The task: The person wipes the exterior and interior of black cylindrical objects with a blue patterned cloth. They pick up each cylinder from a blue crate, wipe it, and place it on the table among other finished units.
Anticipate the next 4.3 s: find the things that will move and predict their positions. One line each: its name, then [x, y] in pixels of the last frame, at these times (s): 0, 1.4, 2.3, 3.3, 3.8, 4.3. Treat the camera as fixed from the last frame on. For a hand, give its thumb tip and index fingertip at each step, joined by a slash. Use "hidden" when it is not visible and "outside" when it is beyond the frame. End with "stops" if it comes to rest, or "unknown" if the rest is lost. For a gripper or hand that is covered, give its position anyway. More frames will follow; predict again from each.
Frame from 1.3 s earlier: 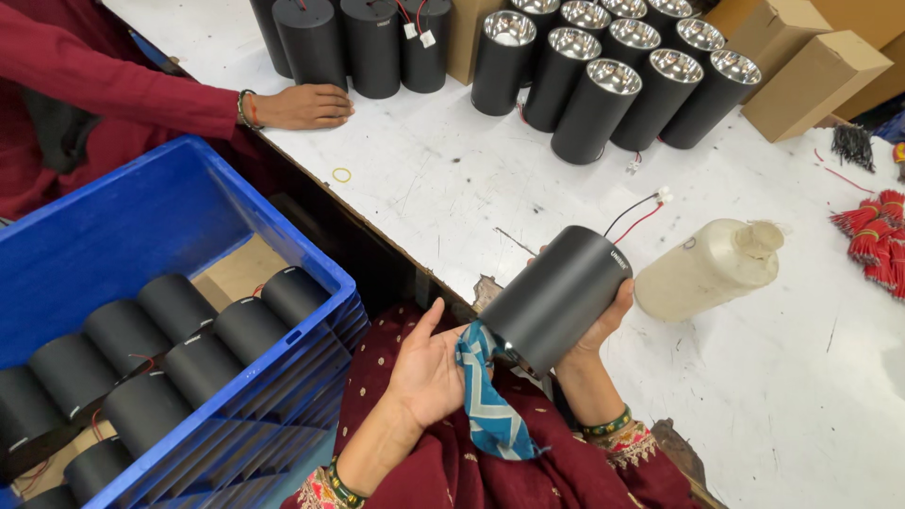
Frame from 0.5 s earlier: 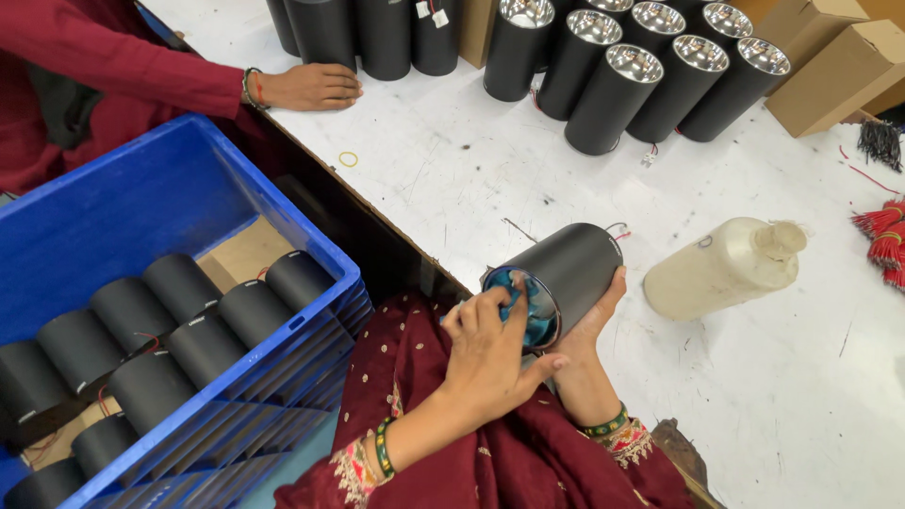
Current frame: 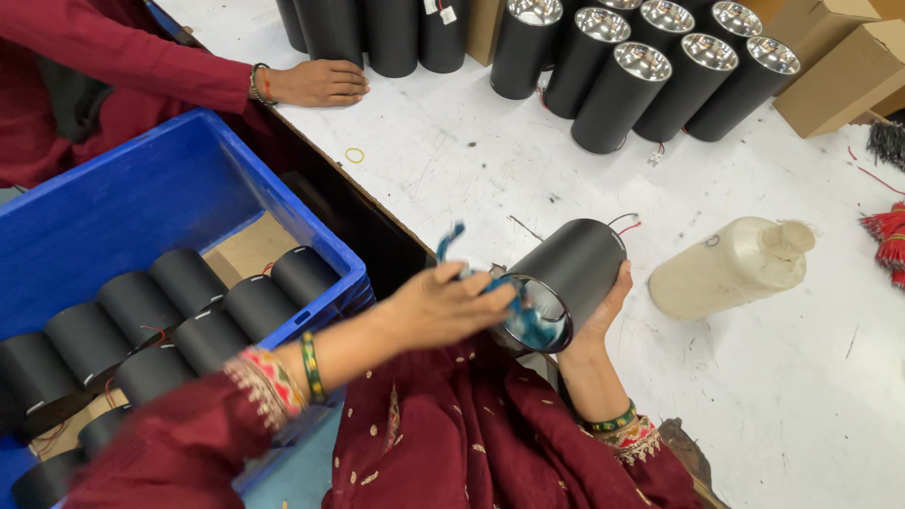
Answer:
blue patterned cloth: [502, 300] [508, 315] [398, 313] [519, 347] [487, 301] [543, 378]
left hand: [496, 311]/[521, 298] [497, 337]/[516, 299] [396, 306]/[396, 282] [522, 391]/[532, 327] [473, 325]/[514, 296] [565, 405]/[548, 326]
right hand: [630, 264]/[582, 242] [640, 255]/[596, 228] [633, 269]/[582, 241] [650, 266]/[594, 238] [646, 266]/[594, 240] [655, 267]/[607, 237]

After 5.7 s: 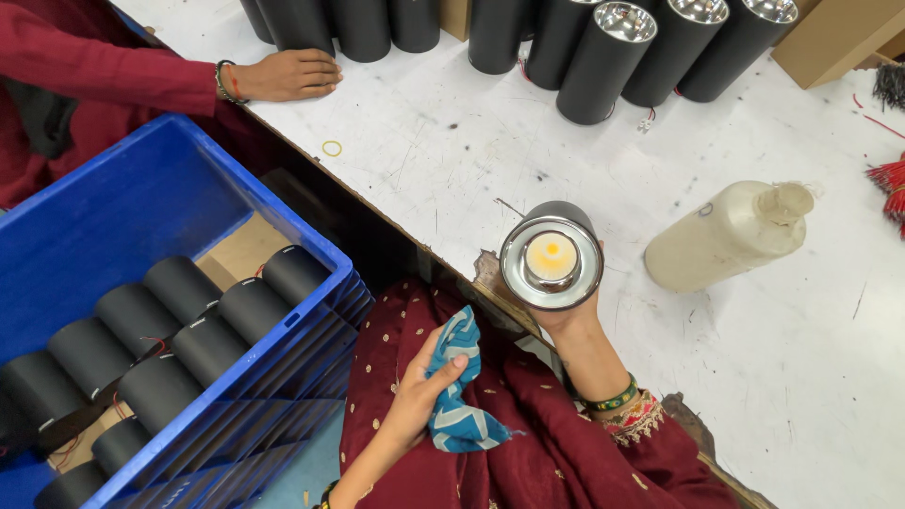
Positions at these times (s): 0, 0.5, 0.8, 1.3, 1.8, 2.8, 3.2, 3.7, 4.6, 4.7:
blue patterned cloth: [458, 385] [458, 376] [489, 279] [501, 267] [454, 306] [325, 287] [326, 274] [325, 267] [323, 239] [325, 237]
black cylindrical light fixture: [554, 254] [548, 261] [531, 269] [538, 229] [518, 242] [606, 107] [603, 71] [610, 59] [602, 49] [602, 49]
black cylindrical light fixture: [414, 23] [414, 23] [414, 23] [414, 23] [414, 23] [414, 23] [414, 23] [414, 23] [414, 23] outside
left hand: [461, 358]/[466, 324] [469, 352]/[457, 308] [527, 333]/[493, 227] [538, 270]/[507, 169] [483, 288]/[457, 224] [319, 249]/[307, 241] [320, 244]/[295, 231] [322, 244]/[299, 230] [338, 238]/[308, 220] [343, 241]/[311, 220]
right hand: [599, 243]/[555, 225] [558, 253]/[531, 240] [553, 248]/[524, 236] [544, 278]/[498, 298] [522, 296]/[574, 253] [569, 123]/[641, 94] [563, 89]/[635, 63] [566, 75]/[642, 51] outside outside

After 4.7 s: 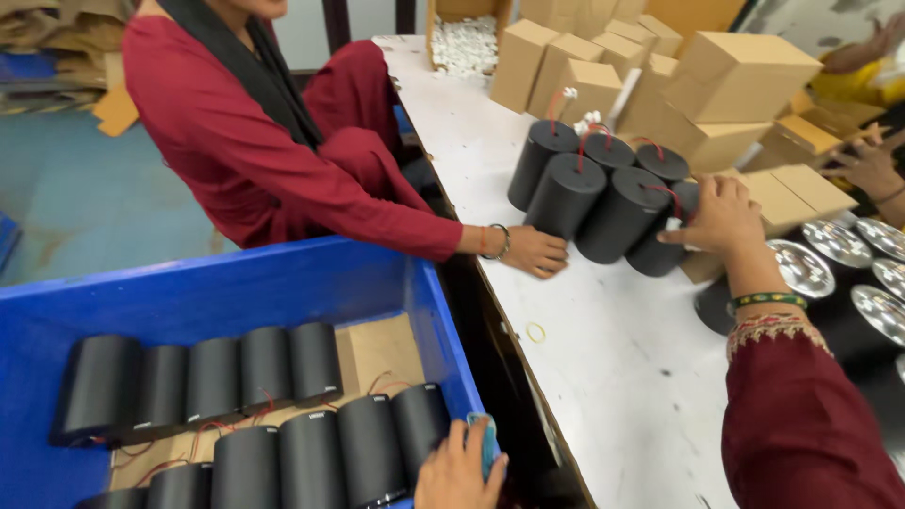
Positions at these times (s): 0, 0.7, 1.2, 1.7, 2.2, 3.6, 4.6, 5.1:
blue patterned cloth: [486, 444] [487, 455] [465, 486] outside outside outside outside outside
black cylindrical light fixture: [670, 230] [696, 261] outside outside outside outside outside outside
left hand: [503, 461]/[481, 417] [500, 449]/[483, 414] [473, 467]/[448, 427] outside outside outside outside outside
right hand: [662, 240]/[699, 176] [691, 286]/[735, 218] outside outside outside outside outside outside

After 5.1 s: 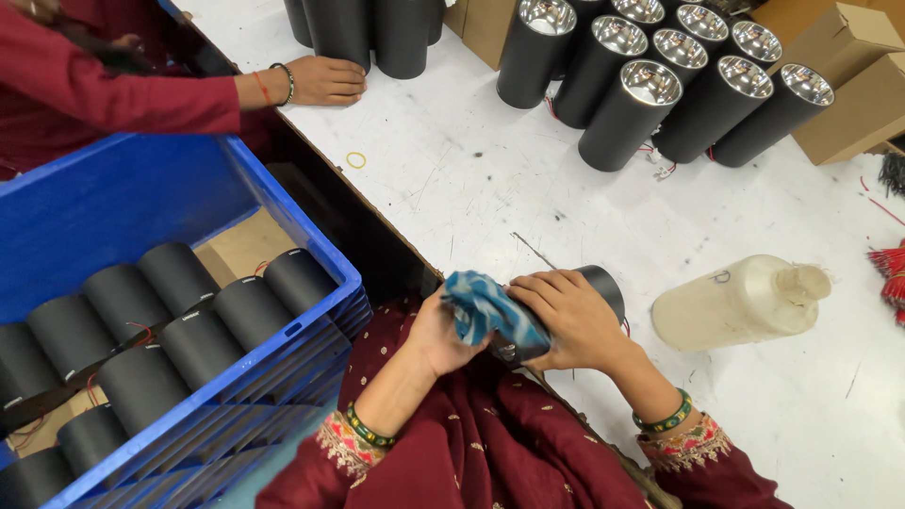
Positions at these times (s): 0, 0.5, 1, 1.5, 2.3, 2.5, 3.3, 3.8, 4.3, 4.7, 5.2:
blue patterned cloth: [488, 311] [454, 356] [398, 324] [598, 304] [591, 292] [618, 324] [597, 248] [617, 283] [522, 282] [558, 340] [619, 361]
black cylindrical light fixture: [563, 311] [554, 311] [551, 298] [560, 294] [552, 283] [546, 286] [535, 300] [536, 306] [561, 291] [552, 324] [559, 344]
left hand: [455, 283]/[480, 286] [443, 338]/[469, 344] [397, 315]/[408, 303] [584, 302]/[593, 279] [563, 327]/[544, 293] [557, 338]/[582, 320] [544, 260]/[566, 233] [588, 275]/[605, 261] [487, 291]/[519, 259] [530, 376]/[552, 318] [593, 360]/[601, 286]
right hand: [524, 360]/[509, 289] [523, 360]/[502, 290] [551, 341]/[569, 245] [549, 333]/[569, 255] [531, 311]/[565, 240] [542, 301]/[564, 245] [536, 343]/[564, 259] [527, 342]/[547, 266] [571, 321]/[578, 246] [620, 298]/[557, 269] [613, 322]/[562, 289]

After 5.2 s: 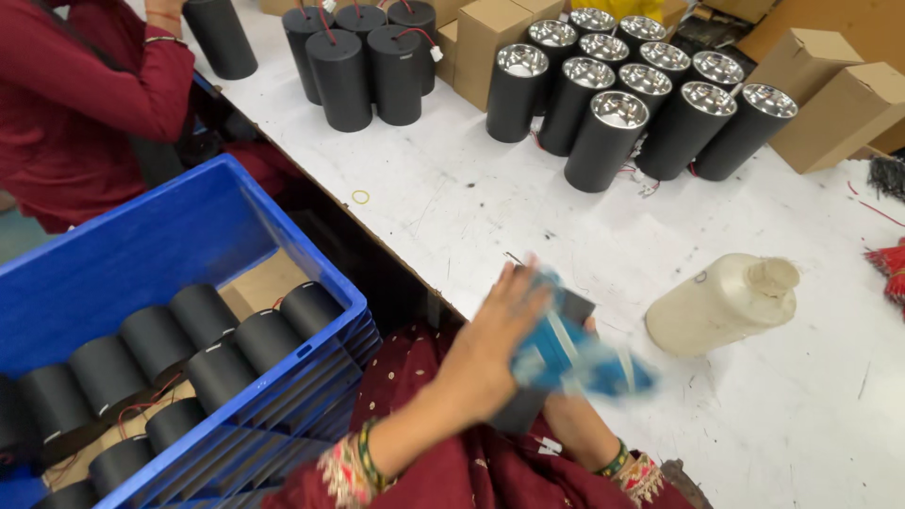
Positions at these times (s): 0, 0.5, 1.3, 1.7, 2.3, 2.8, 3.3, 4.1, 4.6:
blue patterned cloth: [573, 353] [541, 335] [452, 347] [469, 342] [479, 322] [516, 358] [498, 341] [522, 386] [454, 328]
black cylindrical light fixture: [540, 356] [529, 364] [526, 320] [539, 332] [489, 392] [519, 336] [543, 338] [513, 352] [477, 394]
left hand: [551, 355]/[551, 289] [517, 321]/[518, 266] [492, 368]/[507, 358] [505, 376]/[503, 320] [464, 317]/[472, 264] [552, 415]/[538, 344] [511, 402]/[496, 319] [522, 401]/[535, 358] [420, 327]/[450, 309]
right hand: [586, 331]/[541, 305] [596, 317]/[534, 294] [591, 322]/[534, 288] [589, 329]/[534, 308] [538, 375]/[488, 357] [546, 338]/[507, 328] [598, 333]/[539, 309] [567, 344]/[504, 332] [529, 403]/[488, 358]

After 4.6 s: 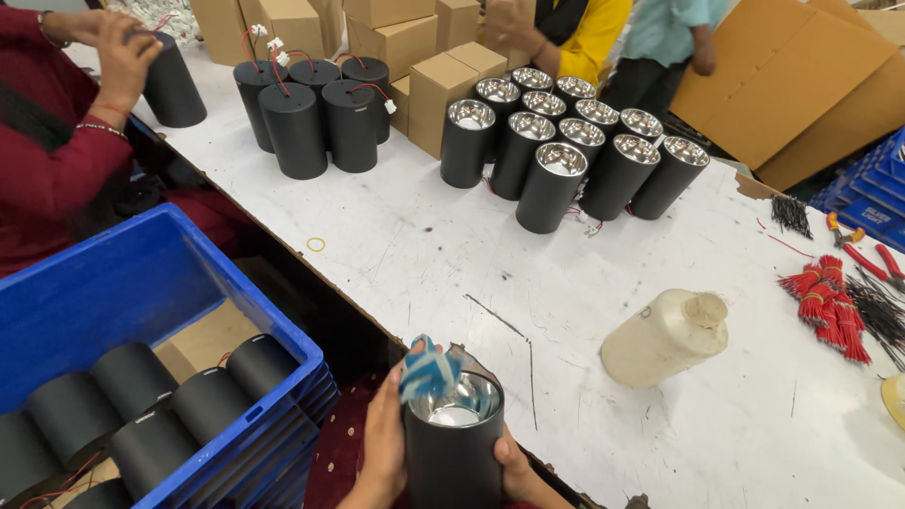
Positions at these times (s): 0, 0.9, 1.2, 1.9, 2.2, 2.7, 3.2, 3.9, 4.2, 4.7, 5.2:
blue patterned cloth: [428, 370] [407, 382] [407, 370] [438, 418] [403, 406] [272, 332] [310, 332] [311, 335] [318, 335] [320, 332] [324, 327]
black cylindrical light fixture: [454, 438] [487, 404] [486, 395] [510, 381] [539, 351] [561, 285] [596, 210] [598, 195] stops
left hand: [394, 372]/[424, 351] [417, 404]/[450, 384] [406, 392]/[439, 371] [444, 403]/[465, 433] [409, 393]/[426, 394] [286, 335]/[280, 329] [307, 353]/[287, 341] [310, 354]/[291, 343] [313, 354]/[294, 343] [316, 350]/[298, 352] [320, 344]/[299, 347]
right hand: [507, 443]/[462, 399] [502, 438]/[493, 417] [499, 465]/[491, 430] [526, 424]/[536, 366] [549, 373]/[571, 327] [540, 294]/[600, 269] [584, 220]/[636, 211] [591, 188]/[624, 200] [576, 199]/[608, 195] [412, 203]/[433, 178] [316, 159]/[376, 126]

